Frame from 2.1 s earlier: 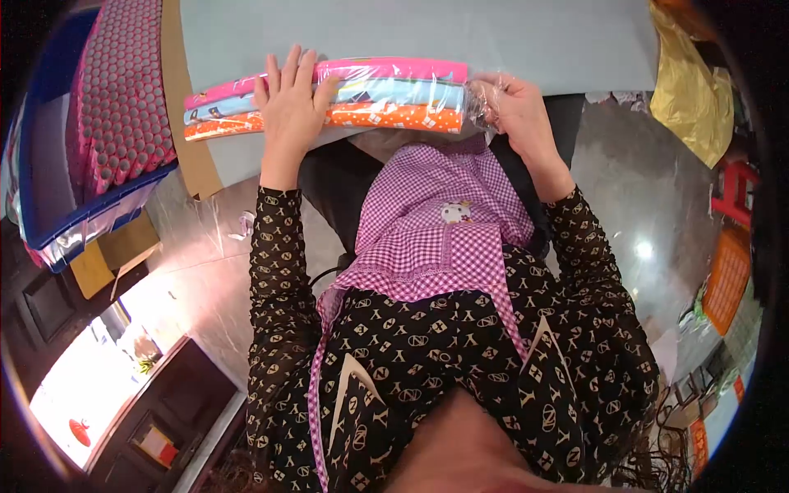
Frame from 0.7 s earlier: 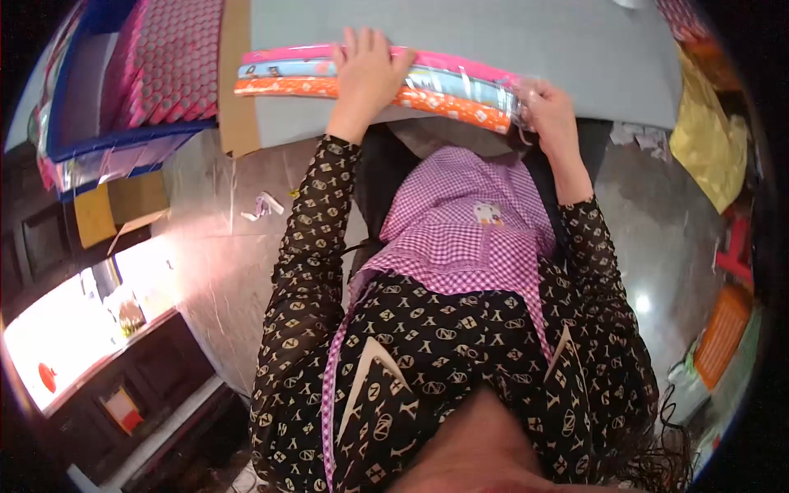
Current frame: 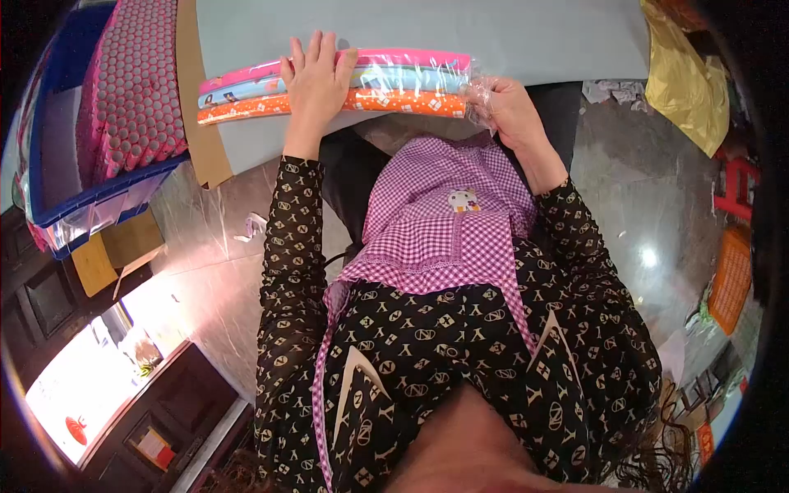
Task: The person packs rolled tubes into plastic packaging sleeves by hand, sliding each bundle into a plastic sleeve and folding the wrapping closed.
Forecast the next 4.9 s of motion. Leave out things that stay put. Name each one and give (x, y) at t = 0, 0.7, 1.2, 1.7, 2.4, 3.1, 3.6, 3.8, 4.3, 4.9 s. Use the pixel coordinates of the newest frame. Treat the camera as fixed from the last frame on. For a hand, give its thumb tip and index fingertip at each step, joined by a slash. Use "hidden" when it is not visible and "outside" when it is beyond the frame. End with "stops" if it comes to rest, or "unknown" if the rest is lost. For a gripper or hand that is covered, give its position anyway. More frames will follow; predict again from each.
three wrapping paper rolls in a clear plastic sleeve: (335, 83) (337, 84) (337, 82) (335, 80) (328, 83) (310, 85) stops
left hand: (355, 57)/(328, 34) (362, 61)/(343, 33) (363, 61)/(345, 35) unknown
right hand: (464, 87)/(465, 99) (462, 84)/(471, 91) (475, 75)/(471, 82) (466, 63)/(464, 72) (460, 61)/(462, 70) (488, 89)/(480, 83) (476, 83)/(458, 87) (463, 89)/(454, 93) (453, 92)/(451, 97) (453, 83)/(458, 90)

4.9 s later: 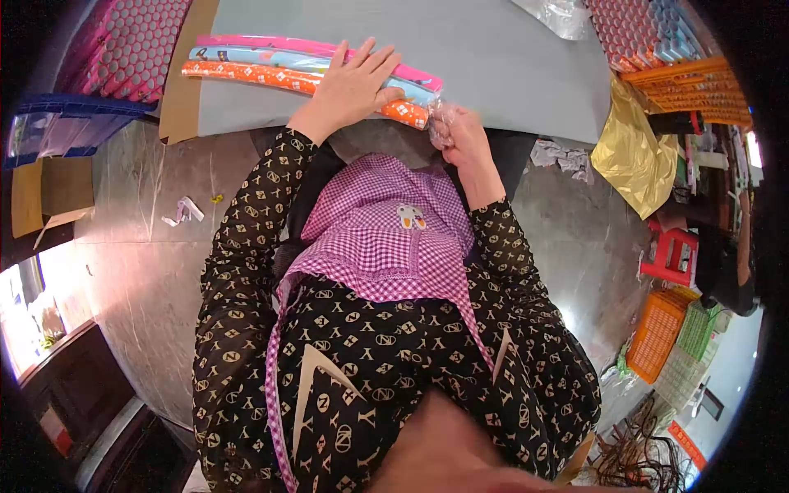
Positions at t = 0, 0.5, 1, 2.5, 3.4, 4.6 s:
right hand: (433, 104)/(435, 110) (433, 99)/(440, 108) (426, 97)/(433, 107) (531, 128)/(518, 123) unknown

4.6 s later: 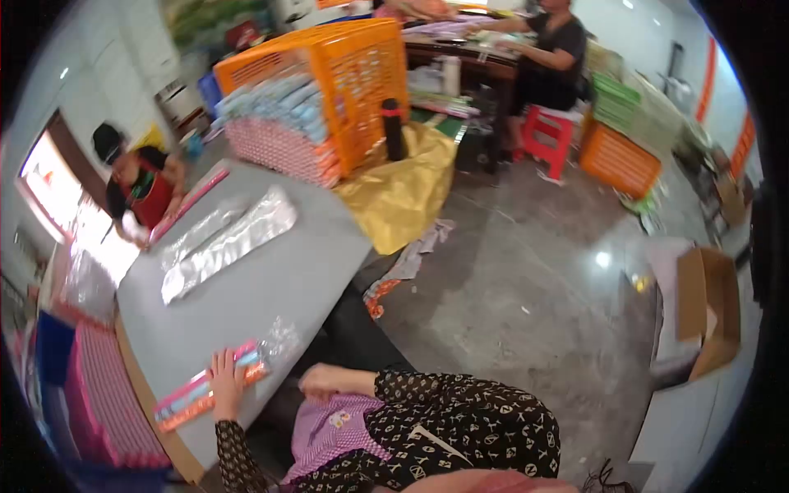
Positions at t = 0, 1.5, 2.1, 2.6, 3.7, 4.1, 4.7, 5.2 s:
right hand: (309, 386)/(305, 391) (322, 393)/(322, 396) (321, 393)/(323, 397) (319, 396)/(321, 400) (319, 399)/(320, 403) (300, 371)/(297, 375) (264, 345)/(252, 325) (287, 375)/(263, 339)

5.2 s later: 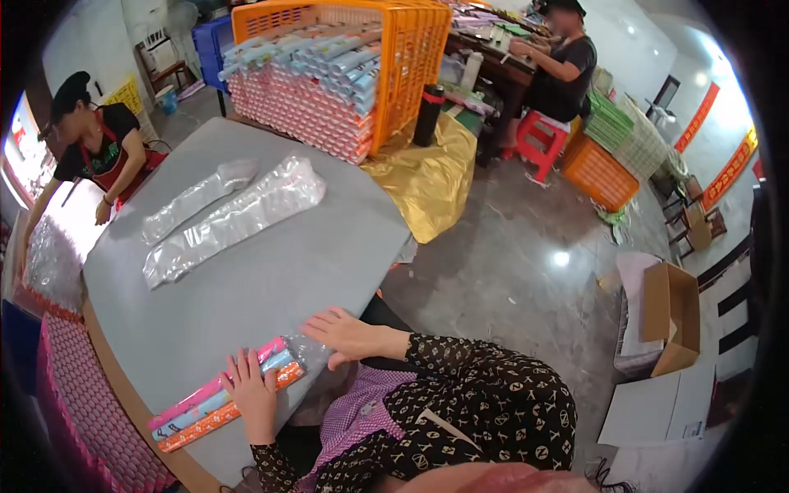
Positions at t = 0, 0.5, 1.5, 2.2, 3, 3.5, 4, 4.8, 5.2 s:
three wrapping paper rolls in a clear plastic sleeve: (228, 396) (224, 397) (233, 397) (231, 400) (223, 392) (231, 381) (257, 374) (269, 371) (285, 372)
left hand: (270, 372)/(250, 353) (272, 372)/(251, 353) (265, 369)/(247, 350) (272, 368)/(251, 346) (266, 356)/(244, 337) (288, 359)/(263, 334) (225, 369)/(214, 355) (199, 374)/(181, 362) (198, 406)/(184, 400)
right hand: (333, 367)/(305, 329) (378, 247)/(373, 208) unknown

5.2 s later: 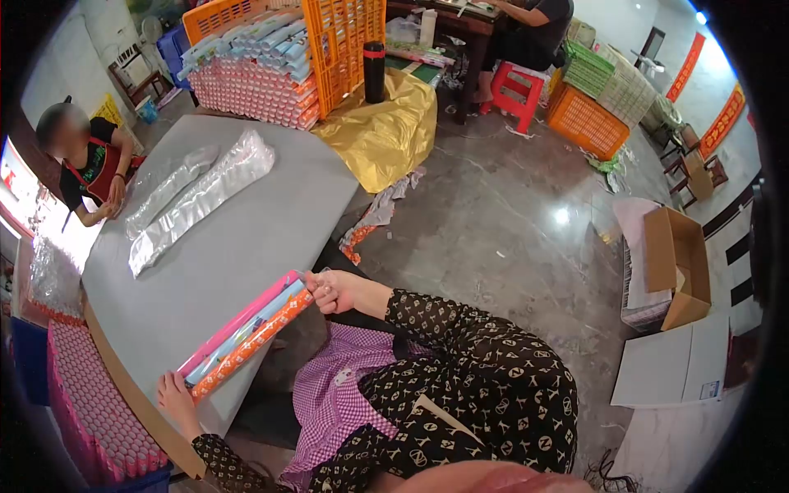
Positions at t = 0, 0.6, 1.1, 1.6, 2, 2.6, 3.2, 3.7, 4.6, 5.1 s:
three wrapping paper rolls in a clear plastic sleeve: (244, 335) (240, 349) (235, 329) (206, 326) (186, 324) (225, 313) (224, 307) (222, 316) (220, 343) (217, 341)
left hand: (177, 377)/(167, 374) (164, 399)/(166, 395) (87, 418)/(99, 279) unknown
right hand: (304, 271)/(315, 285) (300, 274)/(312, 288) (306, 270)/(319, 284) (308, 279)/(312, 283) (309, 265)/(319, 279) (305, 259)/(317, 274) (295, 270)/(307, 283) (294, 283)/(305, 284) (293, 294)/(277, 289) (292, 293)/(295, 293)

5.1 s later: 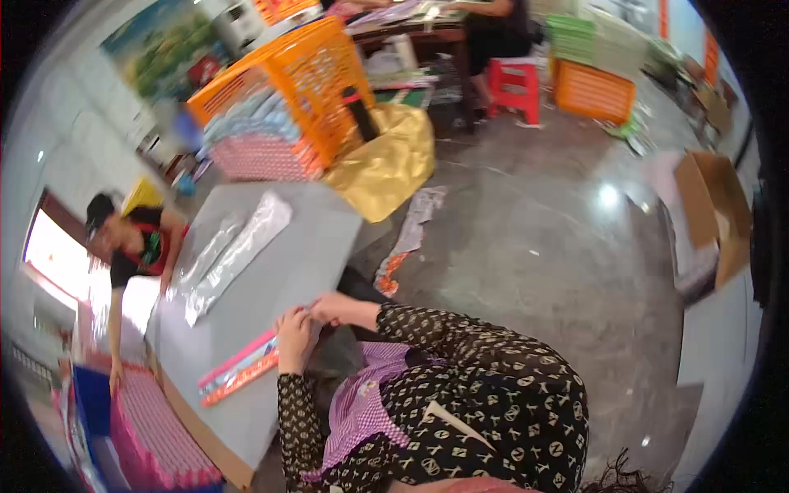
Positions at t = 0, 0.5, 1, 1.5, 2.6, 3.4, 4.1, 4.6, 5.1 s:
three wrapping paper rolls in a clear plastic sleeve: (253, 362) (244, 368) (241, 372) (242, 366) (238, 371) (226, 397) (193, 393) (185, 386) (181, 384)
left hand: (308, 319)/(309, 311) (295, 313)/(293, 310) (287, 315)/(285, 312) (252, 353)/(239, 343) (252, 347)/(236, 341) (239, 396)/(218, 387) (197, 379)/(184, 384) (187, 371)/(175, 376) (182, 367)/(171, 374)
right hand: (312, 318)/(315, 319) (299, 300)/(293, 295) (294, 309)/(291, 304) (282, 301)/(284, 299) (275, 312)/(271, 305) (232, 328)/(225, 322) (251, 306)/(248, 306) stops

